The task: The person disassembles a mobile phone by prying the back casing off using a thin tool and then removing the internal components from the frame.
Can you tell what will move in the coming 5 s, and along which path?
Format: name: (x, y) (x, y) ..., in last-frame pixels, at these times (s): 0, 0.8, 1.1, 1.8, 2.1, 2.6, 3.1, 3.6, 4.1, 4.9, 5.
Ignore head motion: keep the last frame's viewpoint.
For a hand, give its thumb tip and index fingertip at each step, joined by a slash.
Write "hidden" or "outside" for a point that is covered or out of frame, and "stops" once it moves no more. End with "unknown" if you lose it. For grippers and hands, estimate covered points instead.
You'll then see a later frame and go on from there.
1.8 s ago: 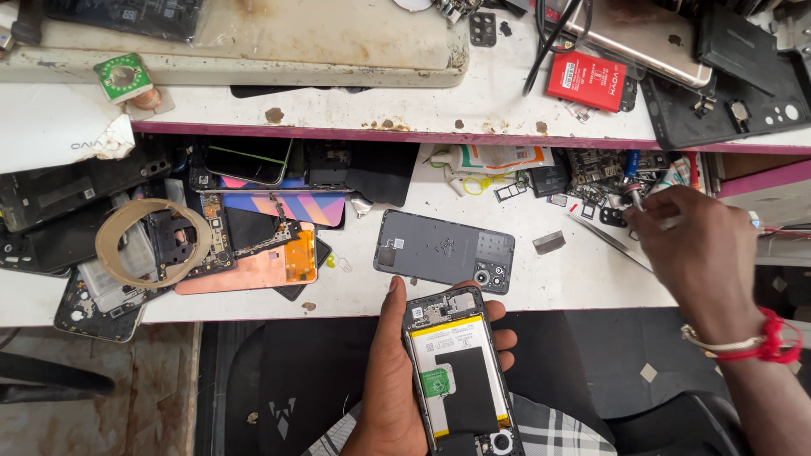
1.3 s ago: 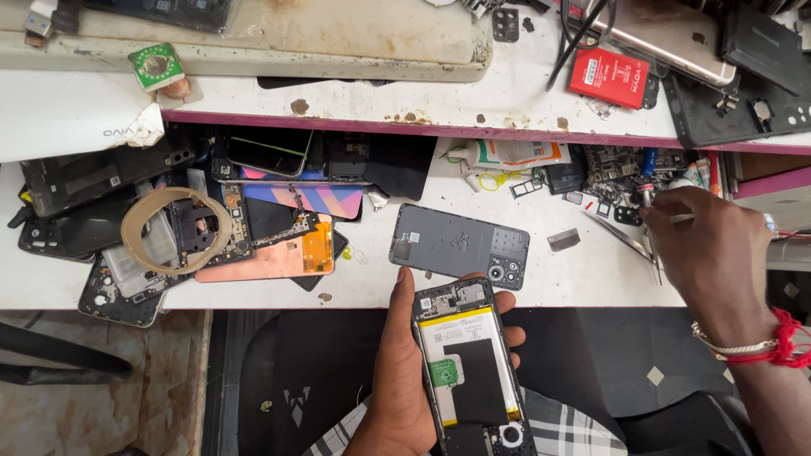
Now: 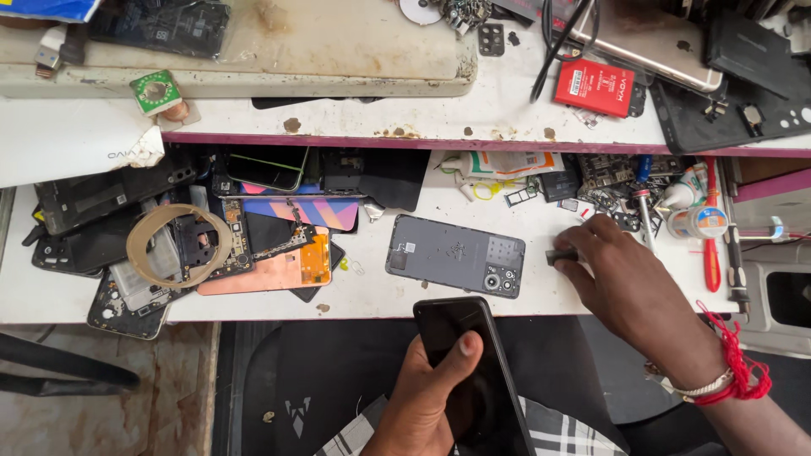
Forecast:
black smartphone with back cover removed: (474, 380) (504, 369) (506, 369) (493, 368) (479, 368) (515, 358) (448, 300) (576, 372) (583, 374) (469, 291) (468, 282)
thin metal pry blade: (560, 255) (555, 335) (556, 328) (553, 339) (540, 365) (628, 296) hidden hidden hidden (542, 359) (537, 348)
left hand: (474, 331)/(478, 321) (517, 343)/(518, 310) (522, 340)/(506, 301) (527, 362)/(516, 360) (538, 367)/(518, 348) (555, 345)/(542, 309) (378, 242)/(415, 237) (476, 387)/(481, 339) (537, 389)/(542, 351) (434, 243)/(462, 246) (457, 271)/(450, 223)
right hand: (560, 267)/(563, 247) (573, 340)/(579, 316) (563, 334)/(579, 307) (567, 345)/(573, 327) (567, 380)/(561, 387) (626, 300)/(626, 277) (531, 376)/(515, 347) (603, 383)/(625, 365) (600, 389)/(616, 349) (566, 348)/(554, 328) (561, 354)/(550, 323)

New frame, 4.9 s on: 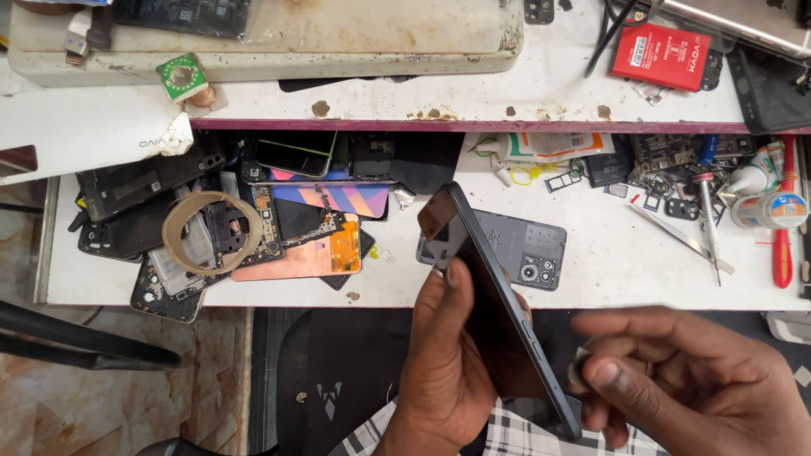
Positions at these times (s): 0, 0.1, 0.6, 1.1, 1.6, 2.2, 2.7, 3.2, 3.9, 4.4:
black smartphone with back cover removed: (497, 310) (496, 305) (483, 293) (476, 292) (488, 302) (488, 296) (491, 297) (510, 312) (473, 289) (470, 261)
thin metal pry blade: (578, 370) (573, 360) (589, 377) (593, 377) (579, 383) (592, 384) (585, 386) (584, 391) hidden hidden
left hand: (458, 258)/(492, 256) (483, 299)/(477, 232) (508, 291)/(473, 234) (516, 295)/(461, 224) (519, 299)/(481, 226) (519, 297)/(476, 225) (527, 299)/(482, 225) (515, 288)/(496, 246) (535, 303)/(481, 246) (508, 255)/(473, 224)
right hand: (606, 365)/(593, 340) (601, 374)/(589, 337) (612, 372)/(615, 360) (610, 378)/(615, 359) (601, 384)/(597, 368) (615, 383)/(615, 368) (612, 386)/(607, 373) (594, 367)/(568, 365) (559, 401)/(588, 394) (533, 322)/(545, 349)

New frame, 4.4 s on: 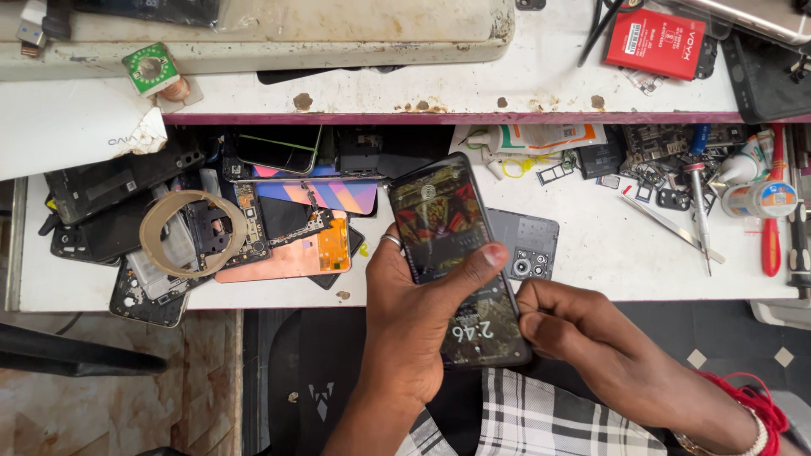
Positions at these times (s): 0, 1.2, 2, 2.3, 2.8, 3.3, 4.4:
black smartphone with back cover removed: (459, 260) (440, 242) (427, 240) (430, 242) (434, 242) (440, 239) (422, 230)
left hand: (499, 253)/(461, 219) (489, 238)/(445, 206) (461, 229)/(426, 203) (474, 236)/(437, 198) (475, 230)/(437, 201) (491, 239)/(438, 199) (474, 226)/(406, 190)
right hand: (525, 318)/(538, 345) (493, 300)/(511, 299) (492, 294)/(494, 282) (491, 300)/(489, 295) (505, 277)/(510, 299) (504, 278)/(518, 313) (494, 278)/(487, 272)

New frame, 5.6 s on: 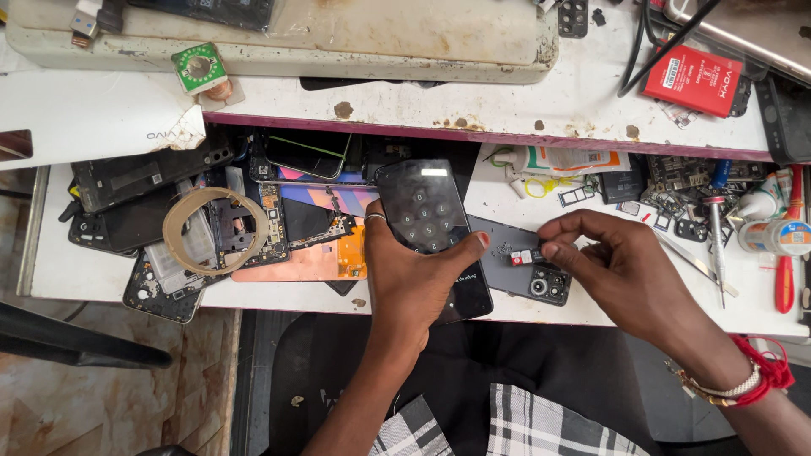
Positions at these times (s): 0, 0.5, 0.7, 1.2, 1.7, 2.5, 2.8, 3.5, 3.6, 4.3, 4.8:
black smartphone with back cover removed: (433, 241) (410, 246) (408, 252) (408, 259) (479, 279) (540, 398) (539, 408) (525, 401) (518, 394) (508, 335) (553, 326)
thin metal pry blade: hidden hidden hidden hidden (572, 275) (609, 367) (600, 381) (637, 348) (615, 351) hidden hidden
SIM tray with red SIM card: (527, 257) (491, 243) (475, 240) stops
left hand: (486, 238)/(426, 201) (464, 242)/(401, 204) (461, 247)/(387, 197) (459, 256)/(400, 209) (505, 283)/(475, 228) (618, 415)/(560, 318) (578, 410)/(567, 372) (502, 347)/(500, 309) (479, 339)/(483, 308) (462, 315)/(465, 252) (555, 408)/(445, 233)
right hand: (547, 251)/(539, 242) (514, 239)/(508, 232) (495, 238)/(493, 230) (512, 233)/(509, 219) (583, 276)/(570, 257) (634, 371)/(648, 348) (624, 386)/(636, 362) (660, 355)/(642, 323) (608, 376)/(599, 341) (552, 353)/(537, 334) (618, 324)/(597, 313)

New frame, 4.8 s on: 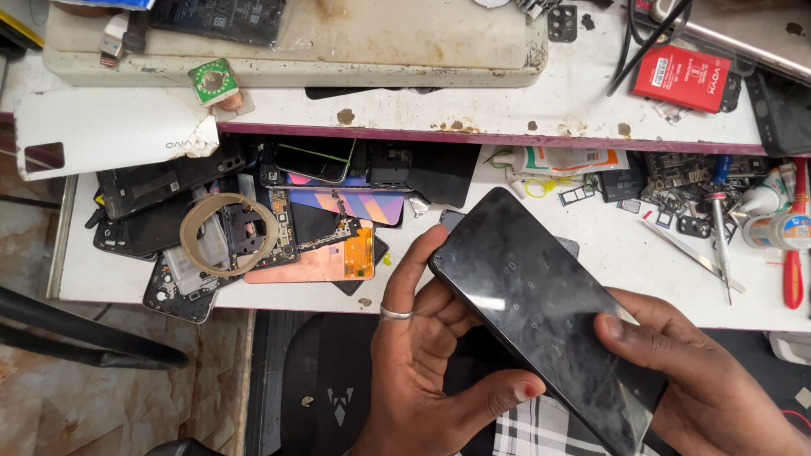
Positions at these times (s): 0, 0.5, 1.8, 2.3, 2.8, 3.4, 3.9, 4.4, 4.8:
black smartphone with back cover removed: (547, 317) (509, 323) (505, 358) (495, 384) (486, 372) (502, 346) (498, 343) (486, 342) (469, 319)
thin metal pry blade: hidden hidden (574, 347) (579, 382) (566, 374) (558, 333) (558, 337) (553, 334) (573, 343)
left hand: (537, 377)/(439, 225) (424, 295)/(448, 235) (555, 359)/(548, 338) (565, 391)/(552, 351) (555, 387)/(542, 350) (547, 345)/(542, 324) (481, 297)/(485, 289) (497, 309)/(489, 302) (417, 264)/(426, 253)
right hand: (616, 317)/(597, 309) (561, 352)/(544, 319) (578, 358)/(603, 322) (604, 394)/(599, 368) (596, 385)/(584, 396) (577, 363)/(594, 332) (574, 346)/(580, 315) (561, 357)/(573, 328) (595, 346)/(588, 327)

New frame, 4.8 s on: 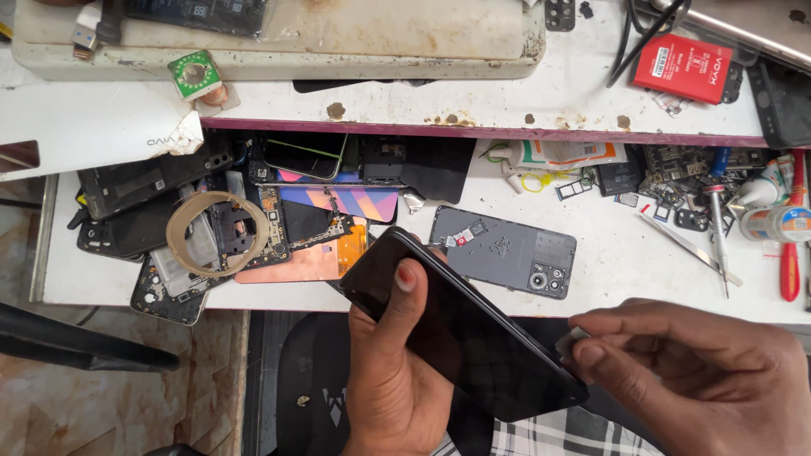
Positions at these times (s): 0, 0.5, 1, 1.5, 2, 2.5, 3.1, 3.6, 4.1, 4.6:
black smartphone with back cover removed: (464, 326) (450, 320) (440, 329) (435, 332) (449, 328) (550, 390) (530, 367) (540, 384) (519, 363) (519, 378)
thin metal pry blade: (572, 343) (566, 350) (553, 344) (539, 333) (602, 329) (661, 326) (606, 312) (595, 334) (580, 350) (580, 353)
left hand: (408, 269)/(418, 255) (402, 268)/(404, 253) (416, 291)/(403, 278) (414, 297)/(403, 271) (353, 272)/(375, 248) outside/(526, 369) (523, 321)/(543, 310) (566, 357)/(561, 325) (583, 370)/(568, 349) (565, 380)/(554, 361)
right hand: (594, 346)/(587, 326) (591, 354)/(585, 334) (568, 363)/(577, 344) (556, 352)/(556, 344) (548, 372)/(537, 334) (608, 347)/(622, 337) (616, 331)/(620, 301) (612, 349)/(629, 319) (595, 402)/(606, 368) (589, 373)/(609, 357)

